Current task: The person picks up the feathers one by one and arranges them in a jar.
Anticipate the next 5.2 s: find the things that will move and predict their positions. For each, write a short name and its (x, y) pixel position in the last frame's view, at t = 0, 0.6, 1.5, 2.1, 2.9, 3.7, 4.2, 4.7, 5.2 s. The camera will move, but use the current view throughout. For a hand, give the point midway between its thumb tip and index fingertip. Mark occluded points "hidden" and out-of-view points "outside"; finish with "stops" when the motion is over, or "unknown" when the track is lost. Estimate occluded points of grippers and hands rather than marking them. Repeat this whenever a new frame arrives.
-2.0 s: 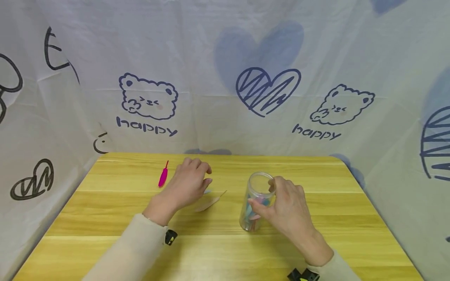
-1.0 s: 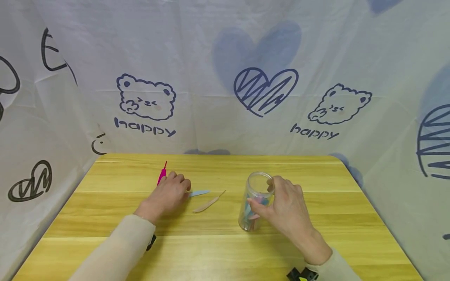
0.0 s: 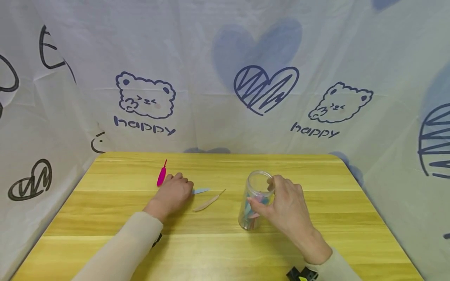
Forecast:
light blue feather: (198, 191) (199, 190) (202, 181) (202, 169) (200, 159) (239, 156) (264, 160) (265, 167) (263, 171)
left hand: (189, 190) (188, 190) (193, 182) (196, 174) (195, 166) (230, 163) (251, 166) (252, 174) (250, 177)

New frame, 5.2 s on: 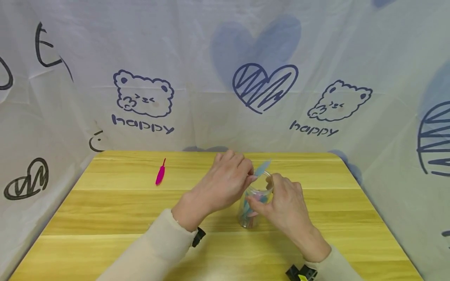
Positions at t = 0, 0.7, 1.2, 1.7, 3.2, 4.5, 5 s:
beige feather: (208, 201) (208, 201) (208, 201) (211, 200) (194, 174) (196, 178) (197, 177)
left hand: (249, 176) (246, 175) (218, 177) (209, 202) (195, 171) (191, 194) (189, 179)

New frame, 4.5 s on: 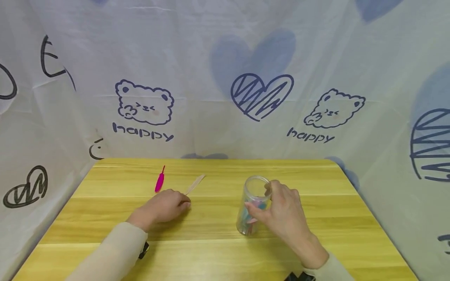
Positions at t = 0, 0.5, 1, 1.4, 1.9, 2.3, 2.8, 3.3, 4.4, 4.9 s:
beige feather: (195, 184) (196, 183) (201, 191) (200, 186) (208, 176) (215, 173) (222, 168) (232, 163) (265, 159) (259, 168)
left hand: (190, 200) (188, 185) (190, 187) (191, 187) (202, 177) (208, 176) (215, 172) (226, 168) (255, 169) (249, 175)

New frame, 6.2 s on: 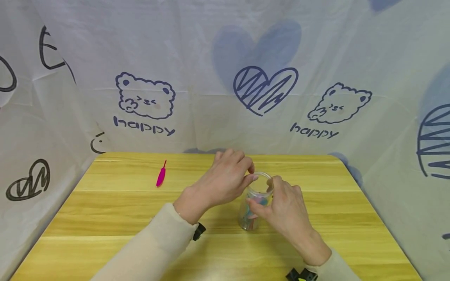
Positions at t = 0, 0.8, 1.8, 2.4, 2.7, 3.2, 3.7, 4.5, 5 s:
magenta feather: (162, 176) (162, 176) (162, 173) (162, 175) (171, 183) (191, 190) (183, 191) (184, 193) (182, 188)
left hand: (250, 174) (249, 168) (162, 172) (169, 185) (180, 193) (189, 193) (175, 186) (176, 189) (173, 190)

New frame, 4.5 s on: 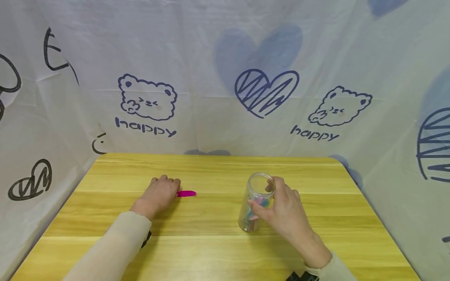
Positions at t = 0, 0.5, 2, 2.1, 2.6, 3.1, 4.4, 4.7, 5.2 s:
magenta feather: (185, 194) (183, 189) (214, 167) (217, 166) (227, 160) (237, 158) (247, 157) (262, 157) (275, 161)
left hand: (177, 190) (173, 191) (205, 172) (207, 171) (216, 167) (225, 166) (235, 163) (248, 164) (260, 166)

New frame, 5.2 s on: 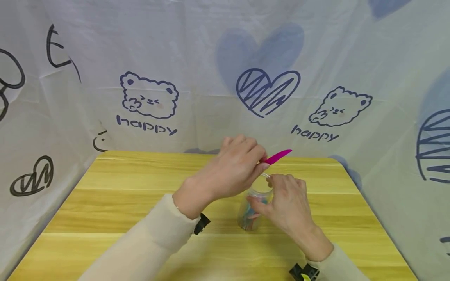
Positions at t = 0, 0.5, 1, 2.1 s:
magenta feather: (276, 158) (285, 164) (270, 175) (240, 210)
clear plastic jar: (255, 202) (256, 202) (255, 203) (241, 197)
left hand: (260, 164) (269, 168) (255, 175) (210, 177)
right hand: (255, 190) (254, 188) (255, 191) (242, 184)

